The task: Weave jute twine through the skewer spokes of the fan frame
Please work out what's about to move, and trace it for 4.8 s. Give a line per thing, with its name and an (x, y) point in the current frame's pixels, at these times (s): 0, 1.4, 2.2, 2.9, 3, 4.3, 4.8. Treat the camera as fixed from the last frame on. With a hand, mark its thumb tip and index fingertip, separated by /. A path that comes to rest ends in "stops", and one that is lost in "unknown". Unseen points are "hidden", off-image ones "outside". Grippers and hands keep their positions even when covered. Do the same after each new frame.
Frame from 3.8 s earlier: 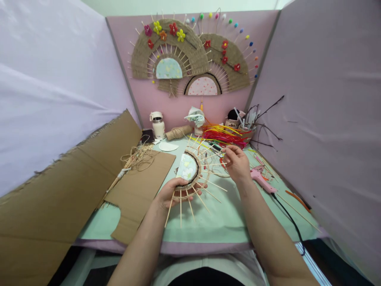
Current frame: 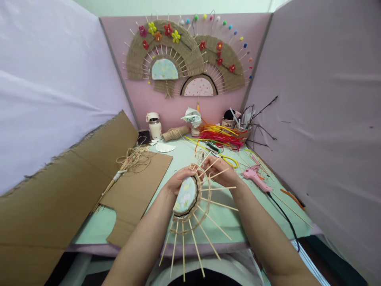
semicircular fan frame with skewer spokes: (193, 199) (193, 204) (203, 213) (207, 216) (207, 216) (209, 220) (201, 204)
left hand: (197, 172)/(200, 173) (196, 180)/(202, 168) (207, 185)/(214, 180) (211, 183)/(213, 181) (211, 183)/(213, 181) (221, 190)/(215, 186) (203, 171)/(198, 167)
right hand: (208, 160)/(205, 164) (216, 158)/(216, 153) (201, 168)/(202, 165) (201, 168)/(203, 165) (202, 168)/(204, 165) (199, 171)/(199, 168) (204, 166)/(204, 164)

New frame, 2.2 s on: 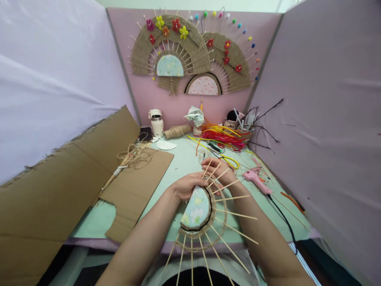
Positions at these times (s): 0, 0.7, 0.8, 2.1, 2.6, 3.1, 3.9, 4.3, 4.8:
semicircular fan frame with skewer spokes: (204, 212) (208, 215) (208, 215) (210, 220) (202, 203) (201, 198) (202, 200) (203, 203) (202, 199)
left hand: (209, 184)/(216, 180) (213, 182)/(215, 181) (213, 182)/(215, 180) (223, 190)/(216, 186) (205, 170)/(200, 166) (201, 166)/(197, 165) (199, 165)/(197, 169) (203, 169)/(201, 173) (198, 165)/(197, 170)
right hand: (202, 167)/(203, 164) (203, 167)/(204, 164) (204, 167)/(205, 164) (201, 170)/(201, 167) (205, 165)/(206, 164) (213, 155)/(214, 156) (215, 154)/(214, 154) stops

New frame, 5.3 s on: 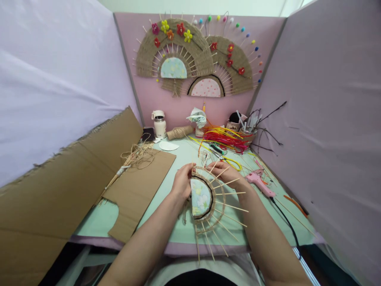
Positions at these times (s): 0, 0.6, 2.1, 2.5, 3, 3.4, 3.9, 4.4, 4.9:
semicircular fan frame with skewer spokes: (207, 198) (209, 201) (209, 196) (209, 191) (210, 187) (208, 187) (206, 184) (203, 187) (197, 178)
working strand of jute twine: (205, 161) (206, 163) (210, 162) (208, 163) (209, 162) (209, 162) (210, 163) (214, 163) (216, 162)
left hand: (194, 164)/(195, 164) (201, 169)/(201, 168) (195, 163)/(194, 166) (193, 162)/(197, 159) (199, 166)/(201, 160) (198, 163)/(198, 162) (195, 163)/(197, 156) (193, 163)/(196, 158) (183, 157)/(185, 151)
right hand: (207, 168)/(207, 170) (209, 169)/(210, 172) (220, 153)/(216, 163) (213, 162)/(216, 168) (216, 160)/(217, 165) (215, 160)/(215, 164) (212, 162)/(213, 168) (228, 151)/(226, 152) (223, 154)/(223, 153)

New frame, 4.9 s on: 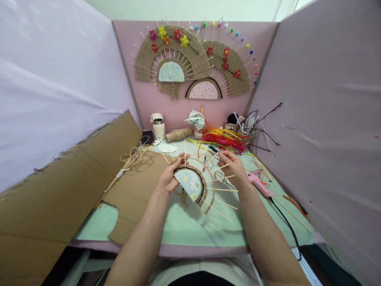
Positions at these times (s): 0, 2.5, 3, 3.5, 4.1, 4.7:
semicircular fan frame with skewer spokes: (195, 180) hidden (151, 194) (195, 182) (192, 182) (191, 181)
working strand of jute twine: (214, 163) (135, 172) (200, 171) (202, 169) (205, 164) (206, 167)
right hand: (220, 155)/(220, 154) (215, 162)/(217, 168) (217, 159)/(219, 158) unknown

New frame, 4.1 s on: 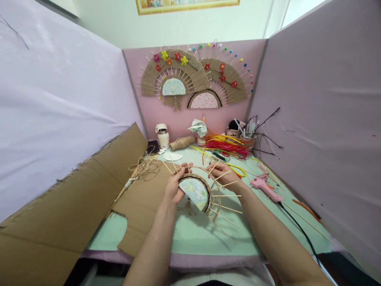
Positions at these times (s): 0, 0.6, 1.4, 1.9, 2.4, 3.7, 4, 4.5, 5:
semicircular fan frame with skewer spokes: (199, 188) (197, 187) (193, 181) (189, 176) (195, 181) (188, 167) (187, 167) (187, 163) (184, 163)
working strand of jute twine: (210, 170) (212, 172) (217, 171) (213, 175) (215, 177) (220, 175) (220, 175) (219, 183) (219, 181)
left hand: (185, 168)/(186, 164) (182, 167)/(182, 164) (178, 166)/(178, 163) (172, 165)/(171, 162) (180, 168)/(180, 165) (183, 168)/(182, 167) (182, 167)/(180, 168) (180, 166)/(180, 166) (177, 166)/(177, 165)
right hand: (208, 170)/(207, 170) (212, 171)/(210, 172) (224, 161)/(224, 163) (218, 165)/(213, 174) (214, 172)/(221, 178) (226, 158)/(225, 159) (226, 158)/(226, 162) (217, 173)/(213, 172) (221, 170)/(217, 168)

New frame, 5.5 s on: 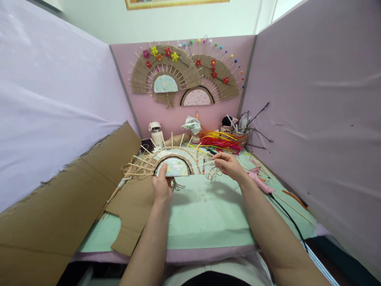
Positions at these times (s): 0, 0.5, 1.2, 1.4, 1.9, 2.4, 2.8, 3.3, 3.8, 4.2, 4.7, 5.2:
semicircular fan frame with skewer spokes: (173, 160) (170, 159) (169, 159) (172, 159) (183, 160) (191, 150) (185, 156) (179, 162) (171, 163) (162, 163) (157, 162) (160, 161)
working strand of jute twine: (213, 172) (212, 172) (202, 177) (201, 177) (192, 194) (199, 185) (198, 196) (195, 205) (195, 207) (198, 203) (193, 188) (203, 174)
left hand: (167, 163)/(165, 163) (163, 163)/(162, 163) (162, 163)/(162, 162) (165, 163)/(166, 163) (177, 165)/(177, 163) (206, 180)/(206, 175) (203, 178)/(199, 171) (197, 172)/(197, 173) (187, 168)/(190, 164) (179, 167)/(180, 159) (174, 164)/(176, 160) (176, 165)/(179, 160)
right hand: (214, 160)/(212, 160) (214, 160)/(212, 161) (200, 172)/(195, 167) (198, 171)/(195, 163) (196, 171)/(195, 170) (202, 162)/(208, 171) (197, 169)/(200, 173) (194, 172)/(194, 171) (191, 175)/(190, 172) (191, 173)/(190, 177) (191, 179)/(188, 179) (203, 163)/(202, 165)

